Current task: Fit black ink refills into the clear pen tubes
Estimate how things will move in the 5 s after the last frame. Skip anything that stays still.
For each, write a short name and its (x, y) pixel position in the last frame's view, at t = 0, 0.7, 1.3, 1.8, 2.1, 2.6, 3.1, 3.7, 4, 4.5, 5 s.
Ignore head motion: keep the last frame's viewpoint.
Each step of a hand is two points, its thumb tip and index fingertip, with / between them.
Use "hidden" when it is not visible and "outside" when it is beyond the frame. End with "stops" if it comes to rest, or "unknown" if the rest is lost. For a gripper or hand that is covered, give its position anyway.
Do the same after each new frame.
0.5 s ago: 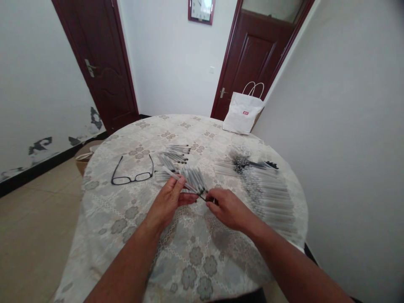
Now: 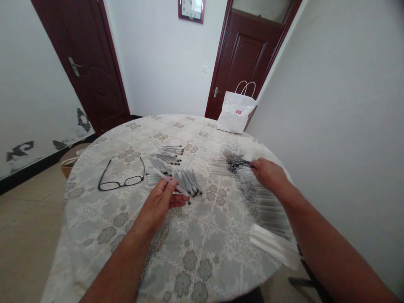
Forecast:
translucent pen tube with black end: (172, 183) (181, 193) (186, 198) (189, 196) (184, 196) (183, 193) (188, 195) (181, 198) (181, 197) (166, 199) (166, 199)
small dark pen tip: hidden hidden hidden (194, 190) (216, 174) (241, 144) (196, 196) (188, 184) (181, 175) (161, 147) (11, 256)
left hand: (178, 181)/(179, 185) (183, 190)/(187, 188) (190, 198)/(187, 214) (194, 195)/(190, 211) (186, 190)/(191, 197) (185, 189)/(184, 189) (188, 191)/(187, 192) (184, 188)/(185, 195) (184, 189)/(184, 194) (152, 190)/(156, 195) outside
right hand: (252, 169)/(252, 170) (257, 164)/(256, 166) (192, 194)/(191, 195) (198, 188)/(195, 193) (220, 175)/(216, 176) (240, 148)/(238, 147) (200, 206)/(197, 202) (228, 177)/(226, 177) (229, 177)/(227, 178) (166, 157)/(162, 155) (24, 252)/(27, 259)

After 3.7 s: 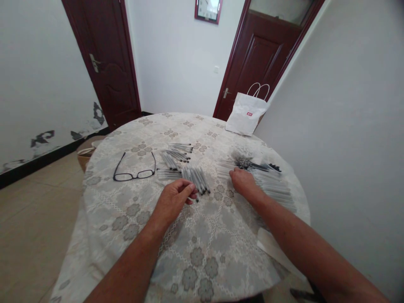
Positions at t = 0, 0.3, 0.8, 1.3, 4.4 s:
translucent pen tube with black end: (191, 194) (191, 193) (177, 194) stops
small dark pen tip: (201, 181) (197, 170) (186, 142) (49, 229) hidden
left hand: (196, 185)/(195, 191) (195, 185)/(194, 190) (168, 183)/(170, 189) outside/(8, 301) unknown
right hand: (236, 178)/(234, 178) (238, 178)/(235, 179) (191, 151)/(185, 149) (60, 227)/(61, 234) (15, 296)/outside

